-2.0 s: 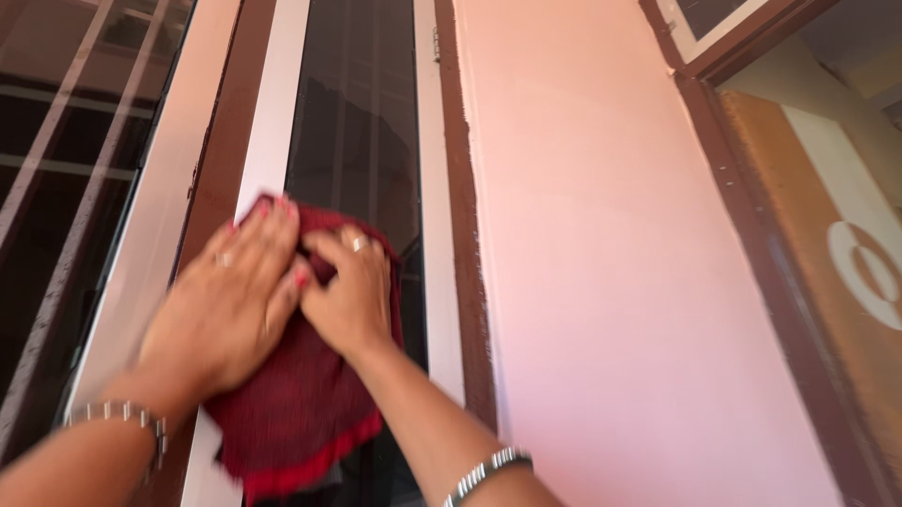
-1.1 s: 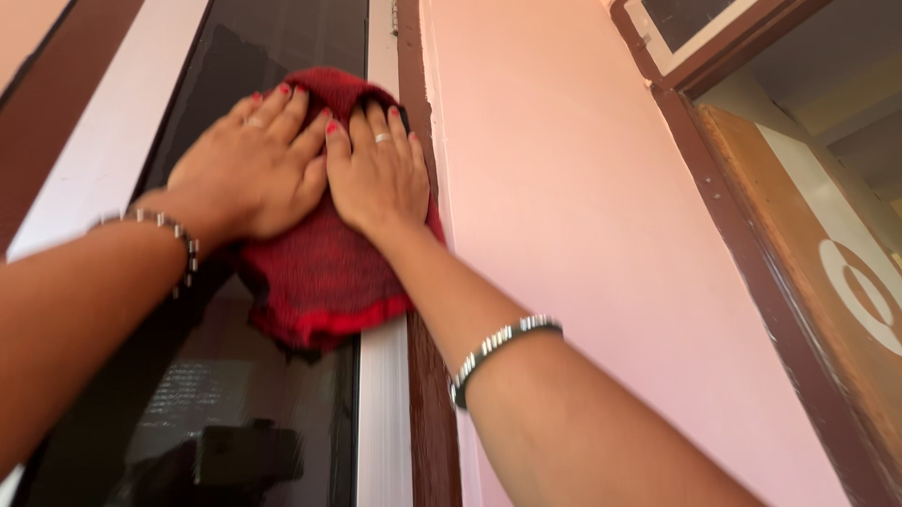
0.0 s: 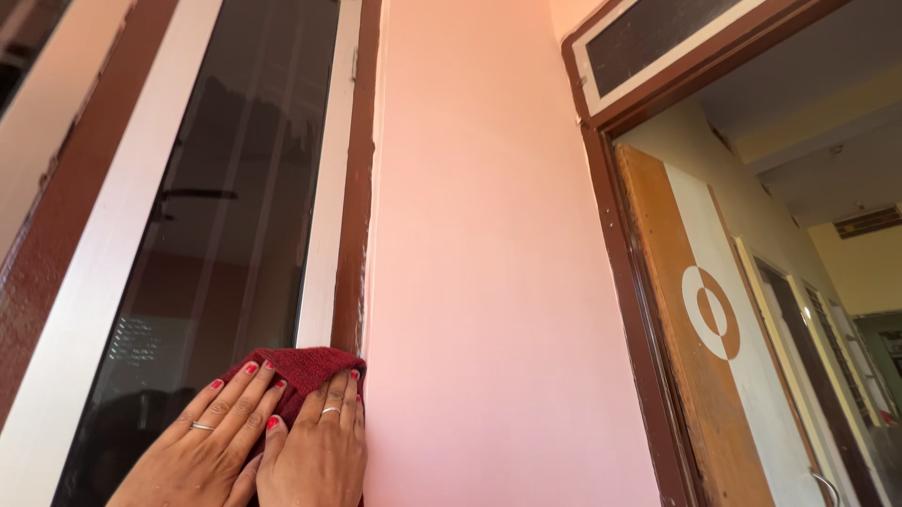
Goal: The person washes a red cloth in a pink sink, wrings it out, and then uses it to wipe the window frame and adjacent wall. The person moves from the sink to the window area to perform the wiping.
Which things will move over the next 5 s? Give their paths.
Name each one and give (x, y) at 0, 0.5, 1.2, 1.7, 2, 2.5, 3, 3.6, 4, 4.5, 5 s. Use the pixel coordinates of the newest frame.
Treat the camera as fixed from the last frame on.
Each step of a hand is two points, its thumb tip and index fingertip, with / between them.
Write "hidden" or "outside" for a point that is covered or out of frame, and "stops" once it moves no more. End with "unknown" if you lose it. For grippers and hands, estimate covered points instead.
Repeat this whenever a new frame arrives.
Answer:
red cloth: (289, 430) (298, 276) (263, 255) (146, 416) (141, 349) (201, 161) (177, 235) outside (99, 273) (91, 245) outside
white-framed glass window sash: (35, 92) (35, 92) (35, 92) (35, 92) (35, 92) (35, 92) (35, 92) outside outside outside outside
left hand: (267, 453)/(274, 381) (293, 225)/(305, 174) (255, 198)/(258, 151) (121, 407)/(119, 334) (97, 320)/(83, 248) (174, 114)/(153, 57) (147, 184)/(122, 119) outside outside outside outside
right hand: (277, 413)/(334, 370) (307, 199)/(347, 176) (269, 179)/(300, 157) (145, 369)/(196, 321) (115, 279)/(152, 233) (190, 89)/(210, 60) (153, 156)/(152, 112) outside/(47, 304) (65, 180)/(104, 135) (49, 159)/(81, 115) outside

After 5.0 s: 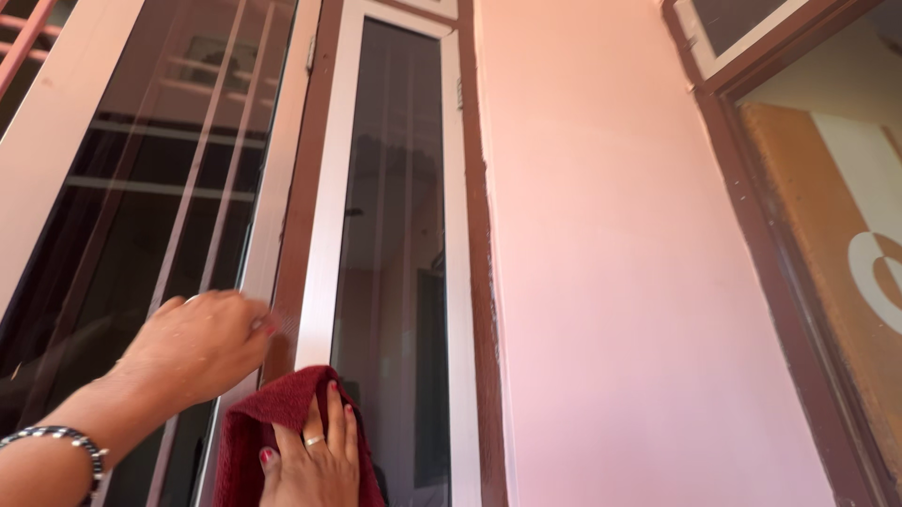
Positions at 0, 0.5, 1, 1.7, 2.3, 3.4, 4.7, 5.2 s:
red cloth: (293, 448) (327, 274) (345, 142) (376, 276) (406, 398) (393, 179) (370, 382) (364, 506)
white-framed glass window sash: (148, 246) (188, 178) stops
left hand: (260, 326)/(265, 333) (293, 271)/(292, 228) (345, 121)/(335, 86) (372, 255)/(367, 213) (409, 379)/(408, 325) (386, 164)/(388, 133) (362, 372)/(359, 325) (347, 504)/(346, 446)
right hand: (265, 458)/(272, 403) (299, 223)/(301, 195) (350, 93)/(349, 71) (379, 221)/(379, 190) (415, 341)/(437, 310) (401, 140)/(410, 115) (375, 340)/(391, 311) (359, 462)/(373, 424)

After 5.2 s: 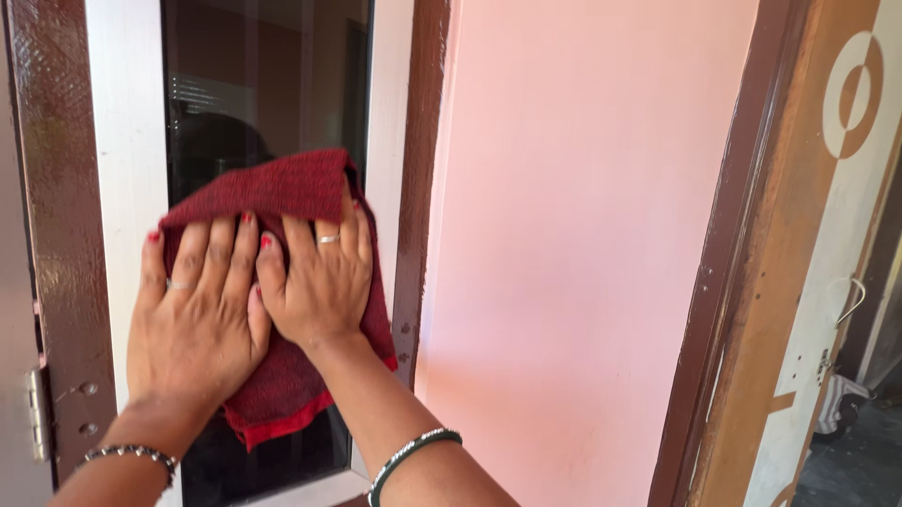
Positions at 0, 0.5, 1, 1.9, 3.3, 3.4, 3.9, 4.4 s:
red cloth: (282, 289) (354, 371) (402, 148) (408, 23) (377, 346) (376, 365) (372, 414) outside
left hand: (257, 287)/(244, 219) (372, 357)/(351, 294) (421, 126)/(400, 45) outside (405, 327)/(408, 267) (397, 348)/(401, 288) (382, 407)/(381, 352) outside/(375, 465)
right hand: (267, 239)/(283, 191) (387, 321)/(374, 285) (420, 85)/(416, 57) outside (402, 305)/(413, 272) (399, 325)/(409, 300) (398, 374)/(403, 368) (396, 480)/(399, 465)

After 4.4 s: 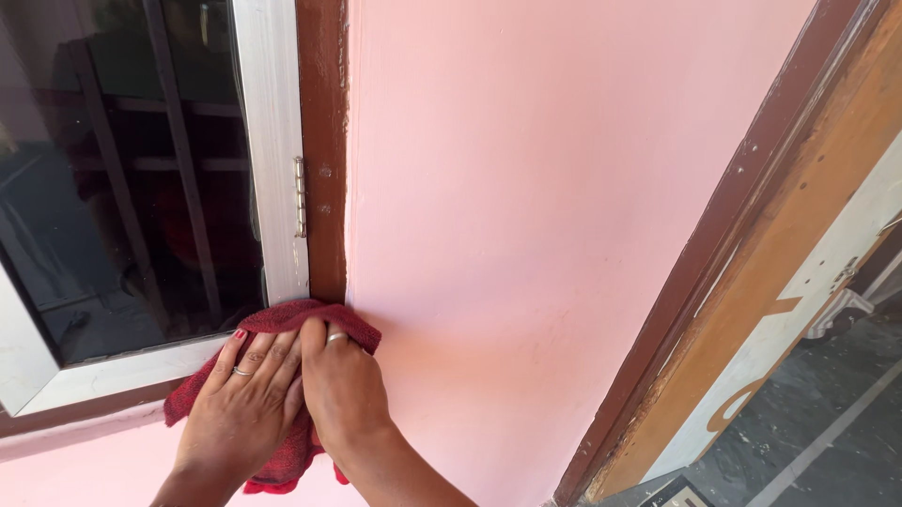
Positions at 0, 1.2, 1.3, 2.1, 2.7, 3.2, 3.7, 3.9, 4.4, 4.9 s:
red cloth: (275, 392) (184, 440) (191, 442) (95, 459) (286, 400) (261, 317) (61, 240) outside outside outside
left hand: (298, 390)/(300, 336) (194, 463)/(181, 385) (196, 465)/(192, 388) (91, 494)/(85, 419) (281, 426)/(284, 357) (169, 289)/(245, 218) outside/(21, 90) outside outside unknown
right hand: (316, 353)/(319, 338) (223, 376)/(226, 379) (241, 372)/(239, 378) (139, 401)/(133, 406) (323, 330)/(318, 334) (309, 239)/(295, 234) (86, 72)/(68, 40) outside unknown

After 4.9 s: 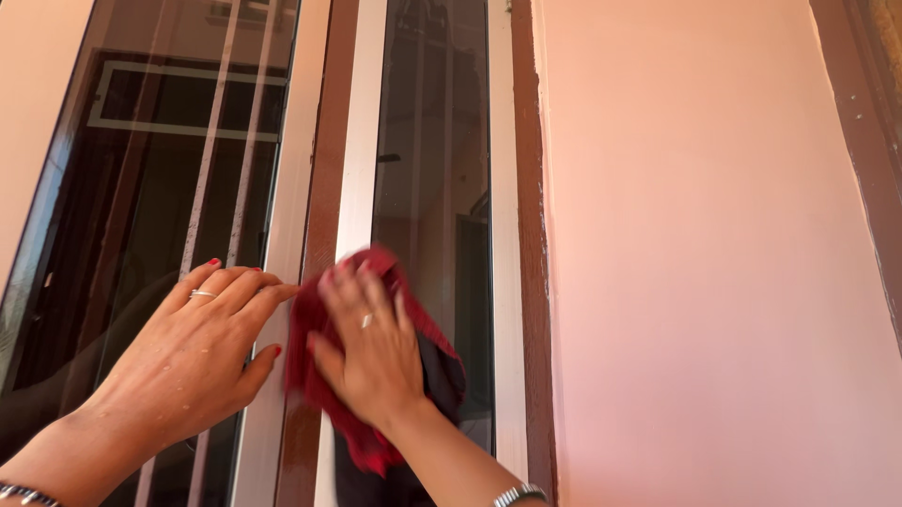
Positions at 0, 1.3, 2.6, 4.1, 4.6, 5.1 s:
red cloth: (374, 369) hidden (376, 169) (344, 328) (350, 176) (248, 242)
white-framed glass window sash: (155, 225) (133, 264) (173, 161) (199, 142) (183, 104) (174, 92)
left hand: (272, 341)/(289, 286) (223, 281)/(233, 236) (374, 126)/(366, 85) (271, 274)/(282, 220) (239, 245)/(246, 188) (107, 120)/(46, 39)

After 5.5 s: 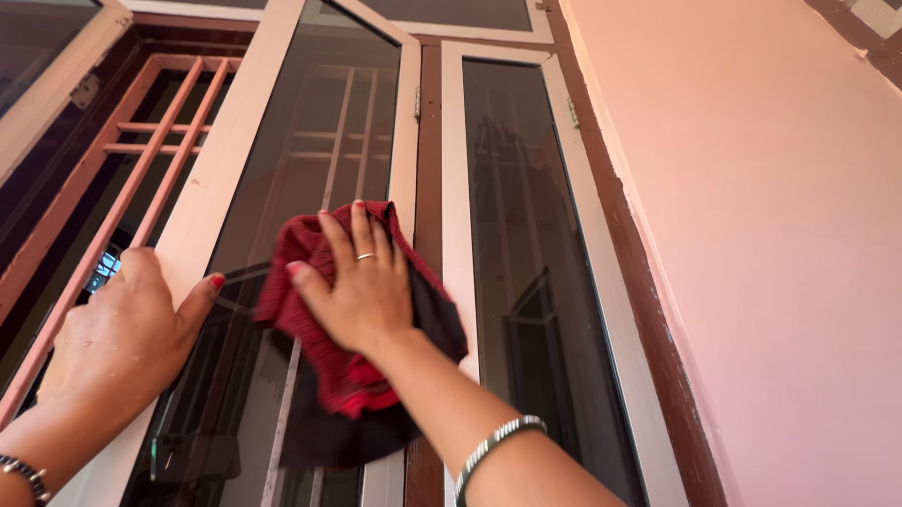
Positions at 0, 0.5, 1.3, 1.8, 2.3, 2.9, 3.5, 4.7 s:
red cloth: (355, 327) (312, 334) (204, 409) (271, 216) (244, 249) (279, 201) (379, 251) (415, 435)
white-framed glass window sash: (282, 268) (296, 257) (293, 257) (288, 245) (294, 220) stops
left hand: (210, 282)/(143, 295) (169, 268)/(148, 289) (108, 260)/(176, 293) (151, 270)/(171, 286) (122, 240)/(162, 265) (267, 163)/(252, 139) (335, 242)/(354, 198) (401, 466)/(389, 327)
right hand: (293, 278)/(318, 215) (248, 311)/(249, 239) (132, 366)/(190, 282) (206, 131)/(269, 104) (168, 196)/(198, 137) (238, 154)/(241, 94) (351, 199)/(378, 151) (374, 368)/(386, 293)

